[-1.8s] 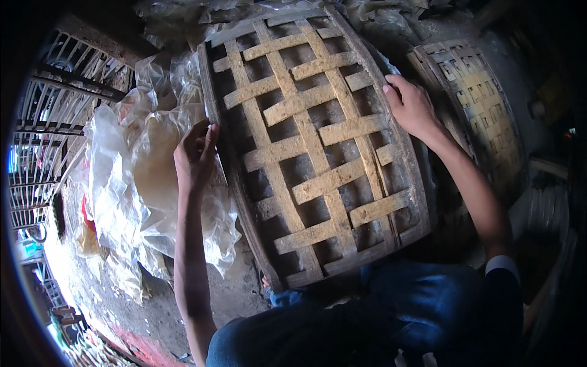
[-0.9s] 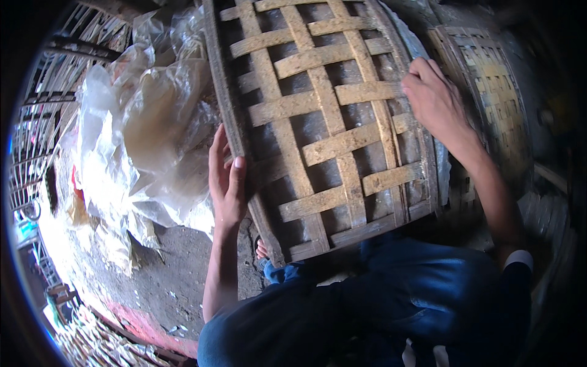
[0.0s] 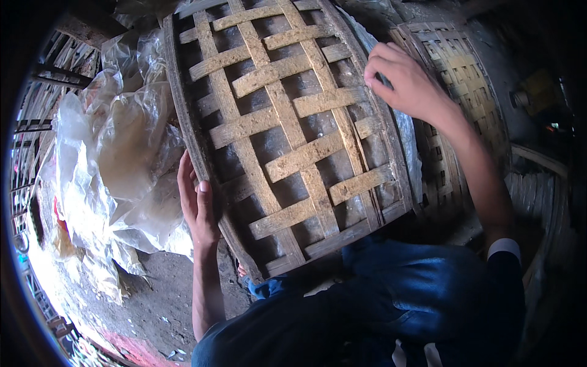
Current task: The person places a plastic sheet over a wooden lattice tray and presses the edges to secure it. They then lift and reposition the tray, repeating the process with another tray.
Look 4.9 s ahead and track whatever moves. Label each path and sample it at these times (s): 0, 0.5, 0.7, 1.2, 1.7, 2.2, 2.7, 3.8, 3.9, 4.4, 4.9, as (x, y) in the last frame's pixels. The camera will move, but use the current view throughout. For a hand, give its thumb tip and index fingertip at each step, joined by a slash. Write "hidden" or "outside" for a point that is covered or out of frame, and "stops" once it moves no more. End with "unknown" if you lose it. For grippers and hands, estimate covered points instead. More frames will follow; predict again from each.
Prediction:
woven bamboo lattice tray: (289, 127) (287, 119) (286, 119) (288, 119) (287, 122) (269, 129) (246, 140) (243, 131) (236, 132) (255, 124) (291, 112)
left hand: (203, 182)/(189, 153) (204, 183)/(188, 153) (204, 183)/(188, 151) (205, 184)/(188, 152) (207, 182)/(189, 153) (196, 187)/(170, 160) (177, 204)/(156, 181) (174, 204)/(159, 181) (170, 208)/(155, 185) (180, 199)/(156, 173) (224, 166)/(194, 141)
right hand: (372, 77)/(376, 76) (359, 67)/(362, 64) (362, 72)/(364, 72) (357, 74)/(360, 71) (366, 47)/(363, 40) (371, 63)/(368, 52) (352, 80)/(345, 67) (377, 36)/(372, 31) (325, 74)/(329, 62) (332, 66)/(347, 60) (361, 60)/(371, 50)

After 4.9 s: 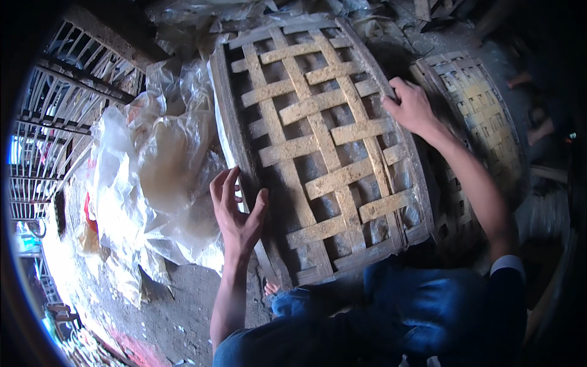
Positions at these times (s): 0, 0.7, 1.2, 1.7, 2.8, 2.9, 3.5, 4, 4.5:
left hand: (263, 192)/(237, 167) (265, 195)/(241, 170) (265, 203)/(244, 175) (263, 203)/(242, 176) (252, 214)/(238, 191) (257, 207)/(242, 183) (261, 202)/(244, 174) (258, 202)/(242, 175) (249, 221)/(244, 204)
right hand: (384, 98)/(393, 88) (264, 174)/(256, 150) (269, 174)/(265, 161) (271, 183)/(269, 168) (217, 215)/(199, 208) (233, 208)/(228, 198) (287, 220)/(284, 211) (282, 225)/(285, 219) (187, 225)/(186, 226)

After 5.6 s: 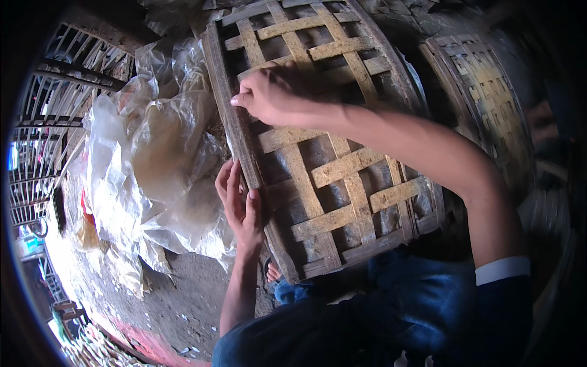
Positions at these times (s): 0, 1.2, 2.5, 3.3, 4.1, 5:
woven bamboo lattice tray: (330, 139) (333, 126) (334, 126) (333, 125) (329, 125) (332, 129)
right hand: (235, 100)/(245, 103) (384, 47)/(375, 28) (390, 27)/(393, 23) outside (381, 19)/(375, 10) (376, 49)/(376, 41)

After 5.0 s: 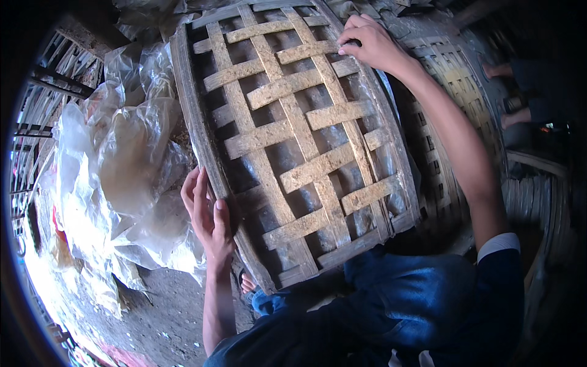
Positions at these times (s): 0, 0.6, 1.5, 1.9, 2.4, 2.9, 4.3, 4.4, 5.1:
woven bamboo lattice tray: (298, 130) (302, 127) (300, 131) (301, 126) (302, 127) (300, 127) (300, 127) (310, 122) (298, 130)
right hand: (344, 48)/(344, 41) (345, 49)/(347, 45) (373, 26)/(371, 23) (341, 73)/(337, 65) (340, 76)/(339, 69) (337, 75)/(336, 67) (372, 22)/(367, 17) (396, 8)/(397, 4) (297, 107)/(294, 95)

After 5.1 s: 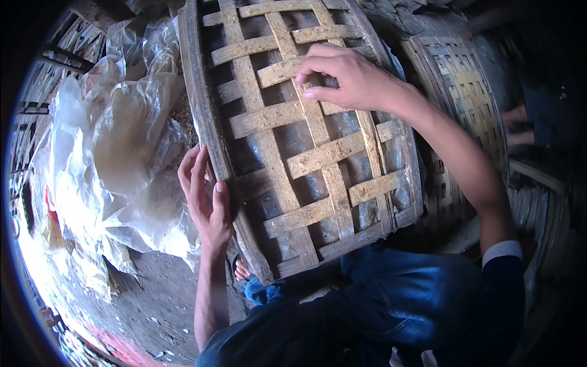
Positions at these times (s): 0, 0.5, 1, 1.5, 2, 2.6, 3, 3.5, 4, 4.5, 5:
woven bamboo lattice tray: (307, 117) (311, 118) (312, 116) (312, 114) (308, 114) (313, 118) (308, 117) (309, 117) (284, 120) (279, 117) (306, 108)
right hand: (307, 94)/(305, 81) (310, 92)/(312, 83) (309, 91)/(314, 86) (354, 18)/(351, 21) (341, 42)/(344, 34) (301, 92)/(306, 85) (303, 87)/(307, 81) (304, 98)/(311, 91) (328, 50)/(335, 50) (427, 59)/(432, 55) (361, 39)/(370, 28)

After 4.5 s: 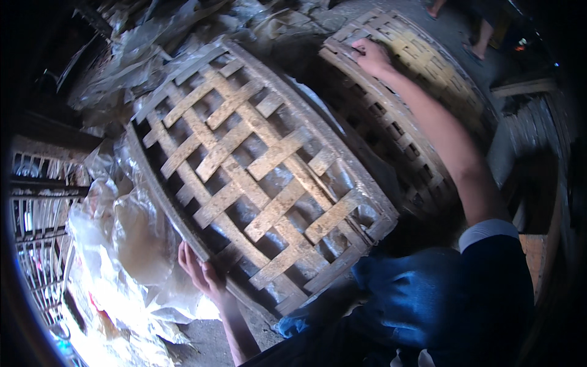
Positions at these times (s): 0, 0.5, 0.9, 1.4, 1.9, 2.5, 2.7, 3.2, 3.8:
woven bamboo lattice tray: (248, 179) (239, 181) (234, 192) stops
left hand: (205, 265)/(188, 240) (212, 259)/(195, 237) (193, 258)/(172, 245) (180, 313)/(163, 315) (182, 258)/(175, 251) (168, 266)/(164, 258) (178, 262)/(170, 253) (163, 261)/(149, 255) (130, 270)/(129, 268)
right hand: (351, 50)/(354, 43) (271, 80)/(276, 62) (277, 74)/(278, 58) (277, 73)/(280, 56) (275, 77)/(279, 59) stops

